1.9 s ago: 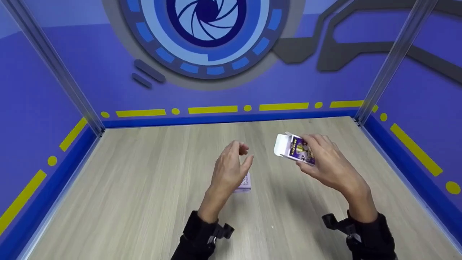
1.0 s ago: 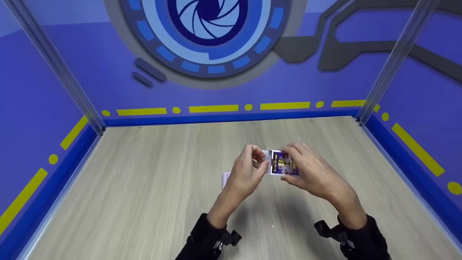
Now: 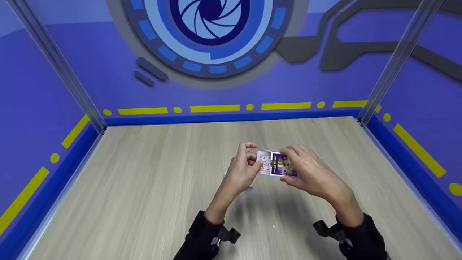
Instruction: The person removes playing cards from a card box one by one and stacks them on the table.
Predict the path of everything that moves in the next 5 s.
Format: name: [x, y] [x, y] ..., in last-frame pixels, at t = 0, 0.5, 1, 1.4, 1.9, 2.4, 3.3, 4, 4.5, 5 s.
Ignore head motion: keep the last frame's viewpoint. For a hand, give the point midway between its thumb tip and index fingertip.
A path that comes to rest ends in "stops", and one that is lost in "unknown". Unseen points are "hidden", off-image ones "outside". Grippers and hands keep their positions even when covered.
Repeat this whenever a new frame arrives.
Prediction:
purple card box: [286, 165] [288, 163] [289, 162] [295, 158] [309, 152] [309, 152] [309, 154] [309, 153] [303, 150] [291, 158]
patterned playing card: [266, 162] [262, 161] [259, 162] [250, 158] [235, 160] [235, 171] [240, 178] [240, 179] [233, 179] [233, 179]
left hand: [261, 157] [261, 161] [264, 166] [254, 161] [240, 163] [238, 175] [241, 184] [242, 179] [258, 153] [271, 158]
right hand: [282, 169] [284, 168] [285, 166] [292, 161] [307, 155] [307, 155] [306, 157] [306, 156] [302, 153] [288, 162]

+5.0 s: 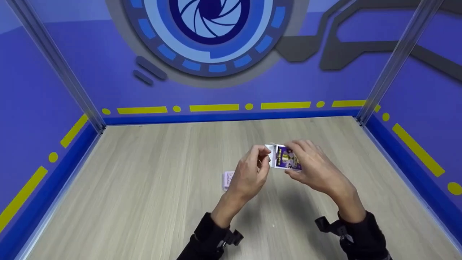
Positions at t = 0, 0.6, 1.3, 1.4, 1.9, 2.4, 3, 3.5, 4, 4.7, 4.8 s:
purple card box: [290, 157] [287, 162] [287, 163] [287, 162] [293, 158] [292, 159] [296, 156] [305, 152] stops
patterned playing card: hidden hidden [267, 161] [267, 161] [267, 156] [263, 159] [257, 157] [240, 156] [238, 168] [240, 174] [240, 175]
left hand: [271, 157] [271, 162] [267, 160] [265, 158] [262, 155] [268, 165] [259, 161] [243, 159] [241, 170] [241, 177] [241, 178]
right hand: [288, 162] [284, 166] [284, 167] [284, 166] [289, 162] [289, 162] [293, 160] [303, 154] stops

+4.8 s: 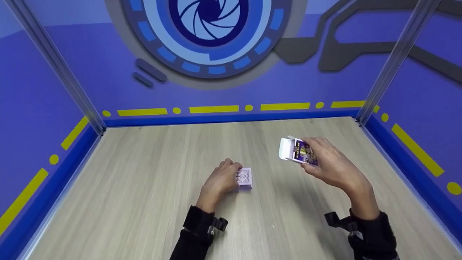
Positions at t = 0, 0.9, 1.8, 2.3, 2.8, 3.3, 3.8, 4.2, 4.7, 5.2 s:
purple card box: [306, 152] [304, 153] [304, 152] [290, 159] [284, 163] [284, 164] [293, 160] [295, 159] [295, 161] [303, 153]
patterned playing card: hidden hidden hidden hidden hidden [266, 162] [267, 159] [266, 159] [263, 162] [248, 158]
left hand: [241, 179] [241, 184] [250, 159] [266, 159] [268, 162] [267, 163] [261, 154] [269, 162] [268, 165] [251, 161]
right hand: [304, 156] [302, 156] [303, 155] [288, 162] [282, 166] [282, 167] [290, 163] [292, 162] [292, 163] [301, 157]

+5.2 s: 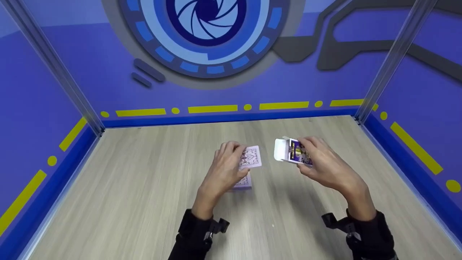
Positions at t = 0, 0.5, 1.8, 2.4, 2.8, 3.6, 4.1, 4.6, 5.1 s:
purple card box: [302, 152] [305, 151] [305, 151] [305, 151] [305, 151] [297, 154] [288, 161] [284, 164] [288, 161]
patterned playing card: [247, 157] [238, 162] [239, 177] [240, 178] [240, 179] [235, 180] stops
left hand: [249, 160] [241, 164] [240, 180] [241, 184] [241, 180] [271, 160] [271, 161] [269, 164] [264, 159]
right hand: [300, 156] [303, 155] [303, 155] [302, 155] [303, 155] [296, 158] [286, 164] stops

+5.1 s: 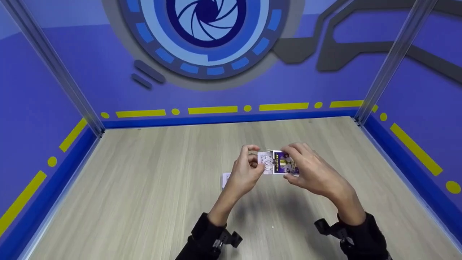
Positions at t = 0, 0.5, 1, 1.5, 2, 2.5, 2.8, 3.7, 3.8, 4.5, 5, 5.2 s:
purple card box: [288, 162] [290, 162] [292, 160] [305, 152] [307, 151] [306, 152] [306, 152] [304, 152] [304, 153] [301, 153] [288, 162] [285, 164]
patterned playing card: [266, 162] [262, 162] [256, 160] [240, 153] [234, 164] [239, 174] [239, 177] [239, 180] [239, 180] stops
left hand: [264, 160] [267, 165] [262, 164] [242, 157] [235, 167] [240, 175] [239, 180] [240, 184] [241, 183] [254, 154] [270, 162] [269, 163]
right hand: [285, 166] [287, 165] [289, 163] [303, 156] [305, 155] [304, 155] [304, 155] [302, 157] [302, 157] [300, 158] [285, 166] [282, 168]

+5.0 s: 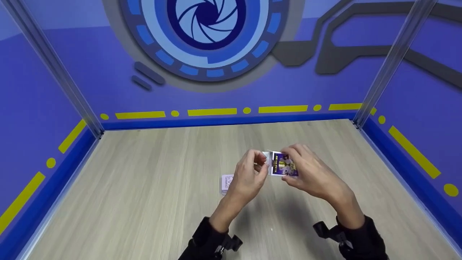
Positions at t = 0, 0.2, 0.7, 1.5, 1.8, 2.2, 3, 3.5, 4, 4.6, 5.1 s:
purple card box: [287, 164] [284, 166] [283, 168] [290, 164] [290, 165] [292, 162] [307, 154] [307, 153] [305, 155] stops
patterned playing card: hidden hidden hidden [263, 162] [262, 165] [260, 164] [235, 157] [236, 169] [237, 179] stops
left hand: [269, 164] [268, 165] [266, 166] [264, 164] [266, 169] [263, 168] [236, 160] [238, 172] [238, 182] stops
right hand: [284, 168] [282, 170] [280, 172] [287, 168] [287, 169] [290, 165] [305, 157] [306, 157] [304, 159] stops

